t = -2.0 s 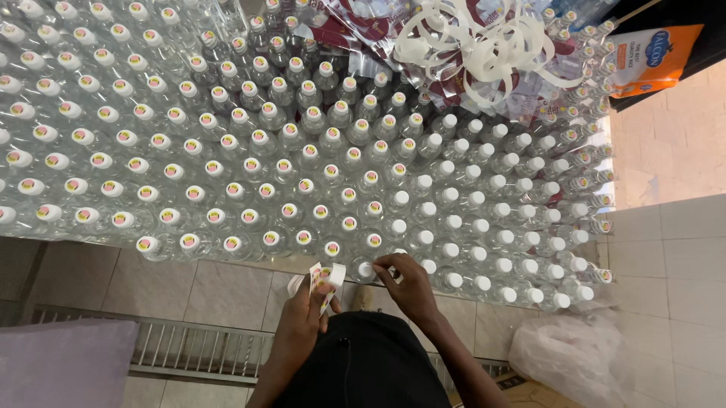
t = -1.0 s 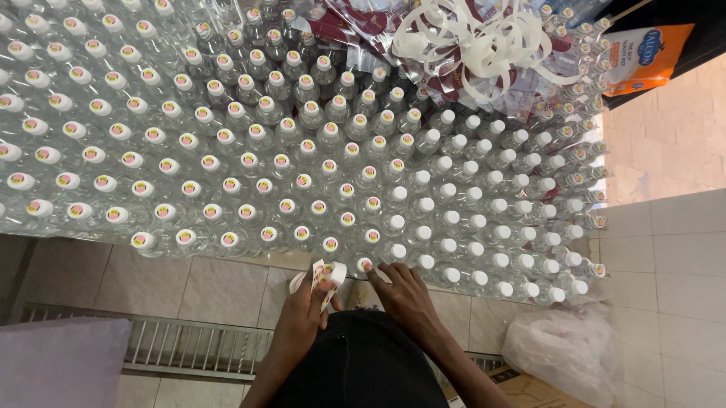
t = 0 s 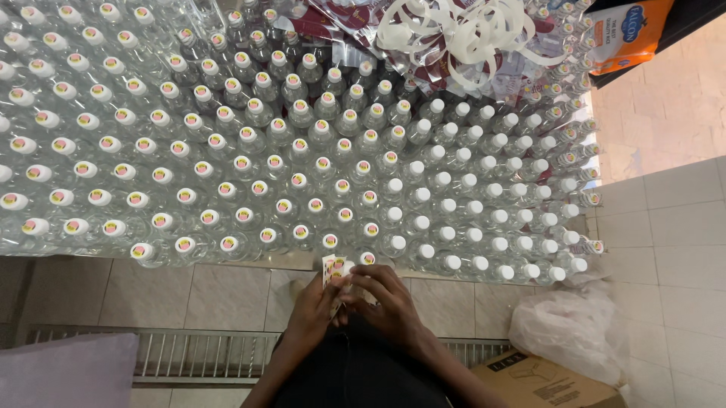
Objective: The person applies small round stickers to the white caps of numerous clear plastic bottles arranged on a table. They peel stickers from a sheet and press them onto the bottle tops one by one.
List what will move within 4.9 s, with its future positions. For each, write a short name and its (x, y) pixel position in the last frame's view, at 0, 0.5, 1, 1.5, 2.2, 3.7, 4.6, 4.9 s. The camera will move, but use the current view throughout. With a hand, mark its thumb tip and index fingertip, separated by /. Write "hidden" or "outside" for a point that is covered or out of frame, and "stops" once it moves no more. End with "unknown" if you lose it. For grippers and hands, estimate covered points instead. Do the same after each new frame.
sticker sheet strip: (334, 271) (338, 274) (355, 271) (352, 266) (348, 262) (343, 257) (353, 260) (350, 261)
round pink and yellow sticker: hidden hidden (365, 273) (403, 213) (401, 210) stops
round pink and yellow sticker: hidden hidden hidden hidden hidden hidden (366, 260) (394, 221)
left hand: (339, 276)/(346, 293) (341, 282)/(346, 280) (357, 279)/(359, 279) (352, 273)/(356, 272) (349, 270)/(353, 279) (347, 255)/(353, 261) (354, 268)/(358, 266) (350, 269)/(357, 264)
right hand: (343, 298)/(349, 280) (356, 286)/(355, 279) (369, 278)/(363, 274) (406, 217)/(405, 215) (402, 213)/(402, 209) (377, 260)/(379, 252) (369, 265)/(365, 262) (395, 223)/(392, 221)

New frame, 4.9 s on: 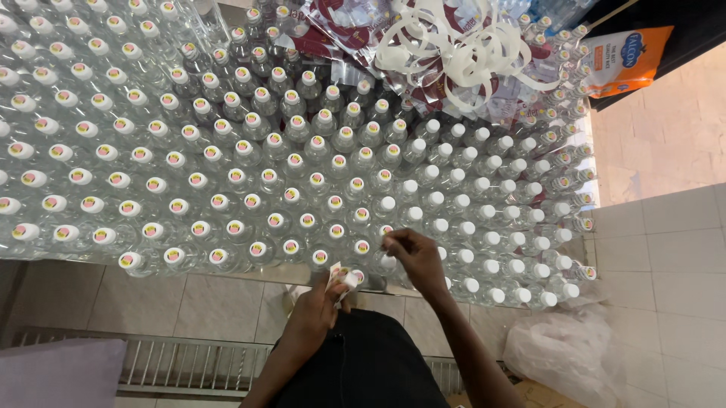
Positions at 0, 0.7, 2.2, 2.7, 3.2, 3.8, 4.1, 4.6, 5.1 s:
round pink and yellow sticker: (385, 241) (396, 197) (389, 203) stops
round pink and yellow sticker: hidden hidden hidden hidden (352, 272) (393, 231) (420, 180) (418, 179) (414, 184)
left hand: (339, 287)/(346, 282) (335, 281)/(342, 284) (337, 271)/(343, 278) (344, 273)/(351, 274) (345, 277)/(349, 284) (347, 284)/(354, 279) (345, 281)/(352, 279) stops
right hand: (386, 242)/(384, 240) (398, 202)/(397, 198) (367, 262)/(366, 256) (356, 279)/(358, 270) (358, 281)/(355, 275) (397, 230)/(394, 230) (423, 183)/(421, 182) (421, 183)/(420, 182) (416, 200)/(412, 187)

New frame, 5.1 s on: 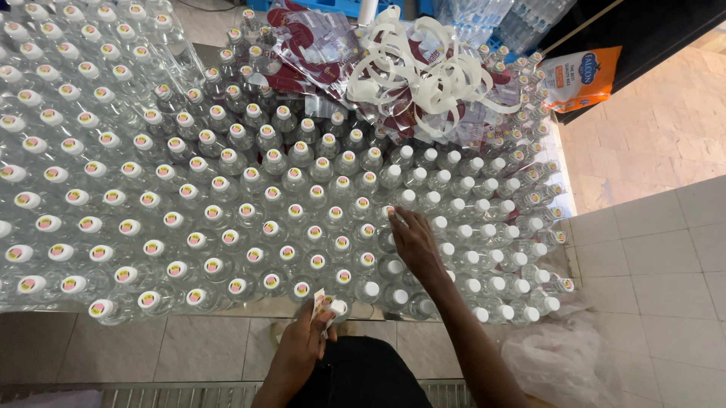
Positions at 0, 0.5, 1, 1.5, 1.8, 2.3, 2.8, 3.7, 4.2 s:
sticker sheet strip: (322, 305) (324, 305) (318, 303) (312, 311) (299, 321) (313, 335) (329, 332) (334, 327) (338, 325)
round pink and yellow sticker: hidden hidden hidden hidden hidden (319, 347) (381, 308) (377, 291) (374, 290)
left hand: (325, 312)/(336, 314) (326, 313)/(337, 314) (324, 308)/(333, 315) (319, 315)/(329, 327) (307, 329)/(313, 336) (315, 345)/(314, 350) (332, 340)/(340, 344) (338, 334)/(345, 337) (342, 332)/(349, 329)
right hand: (394, 227)/(389, 214) (392, 221)/(389, 208) (388, 238)/(386, 222) (327, 328)/(328, 318) (315, 338)/(316, 327) (323, 352)/(322, 348) (381, 310)/(380, 307) (377, 298)/(379, 295) (376, 313)/(375, 298)

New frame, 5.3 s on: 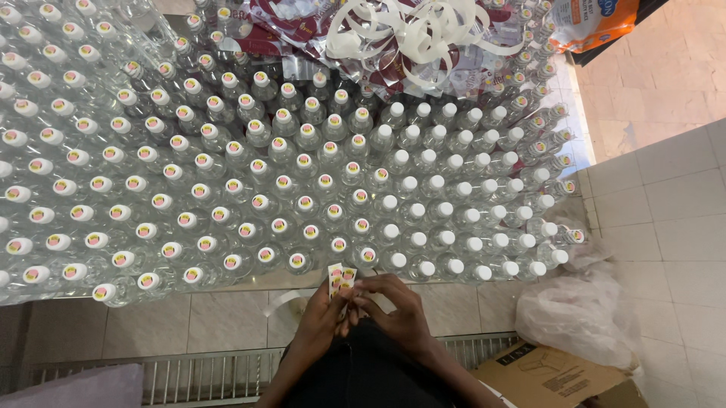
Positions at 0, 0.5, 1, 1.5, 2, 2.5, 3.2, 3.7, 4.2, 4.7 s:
sticker sheet strip: (340, 280) (347, 281) (354, 280) (344, 279) (342, 279) (342, 279) (342, 277) (330, 277) (281, 273) (235, 307)
white backing paper strip: hidden hidden hidden hidden hidden hidden hidden hidden (325, 297) outside
round pink and yellow sticker: hidden hidden (366, 283) (396, 232) (393, 230) stops
left hand: (348, 286)/(355, 298) (351, 288)/(364, 282) (356, 288)/(354, 290) (345, 286)/(348, 297) (346, 286)/(348, 295) (345, 286)/(348, 293) (345, 285)/(346, 293) (338, 282)/(345, 289) (294, 277)/(303, 281) (249, 304)/(266, 308)
right hand: (357, 300)/(359, 284) (368, 293)/(365, 286) (371, 290)/(371, 285) (398, 233)/(400, 235) (396, 229)/(399, 232) (395, 228)/(398, 230) (387, 231)/(394, 221) (366, 270)/(359, 254) (337, 318)/(336, 317) outside

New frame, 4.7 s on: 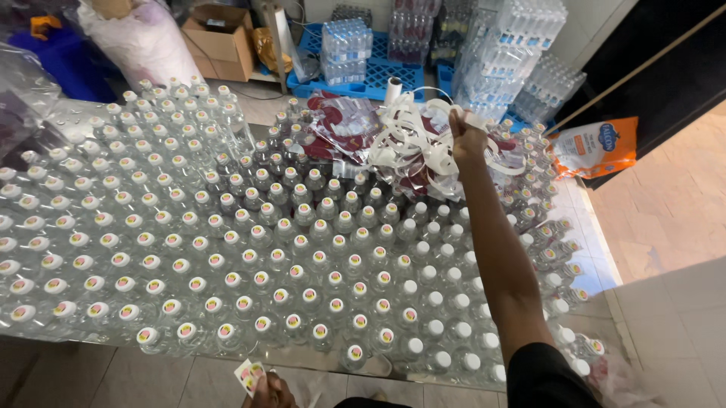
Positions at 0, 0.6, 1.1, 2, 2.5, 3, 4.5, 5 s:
sticker sheet strip: (251, 375) (285, 349) (339, 350) (368, 373) (388, 369) (409, 355) (341, 342) (322, 348)
left hand: (264, 375)/(280, 382) (290, 343)/(315, 337) (346, 350)/(361, 365) (371, 386)/outside (392, 375)/(413, 385) (415, 367)/(430, 400) (345, 355)/(356, 344) (326, 366)/(329, 377)
right hand: (464, 112)/(465, 110) (363, 261)/(351, 255) (343, 350)/(337, 333) (367, 378)/(365, 367) (392, 356)/(394, 350) (424, 349)/(422, 335) (360, 352)/(354, 338) (333, 362)/(334, 356)

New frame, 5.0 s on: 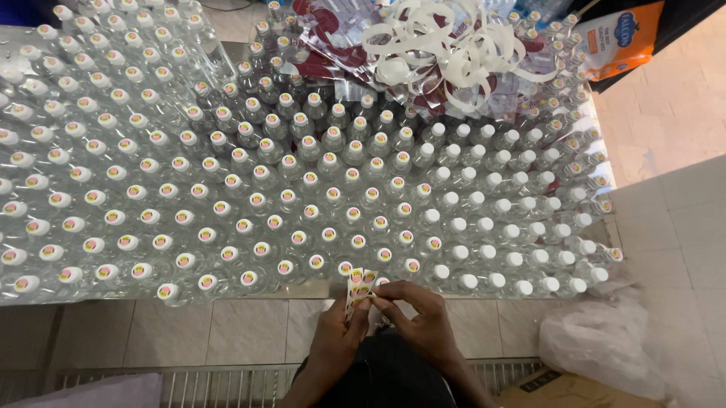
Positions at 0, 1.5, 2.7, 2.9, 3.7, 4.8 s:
sticker sheet strip: (360, 288) (398, 273) (397, 262) (395, 259) (405, 257) (421, 261)
left hand: (365, 303)/(368, 312) (407, 284)/(411, 294) (406, 273)/(413, 284) (406, 268)/(411, 266) (414, 267)/(420, 267) (426, 275)/(422, 282)
right hand: (377, 301)/(376, 295) (441, 214)/(439, 209) (439, 236)/(434, 214) (441, 252)/(435, 240) (426, 270)/(425, 250) (441, 273)/(435, 269)

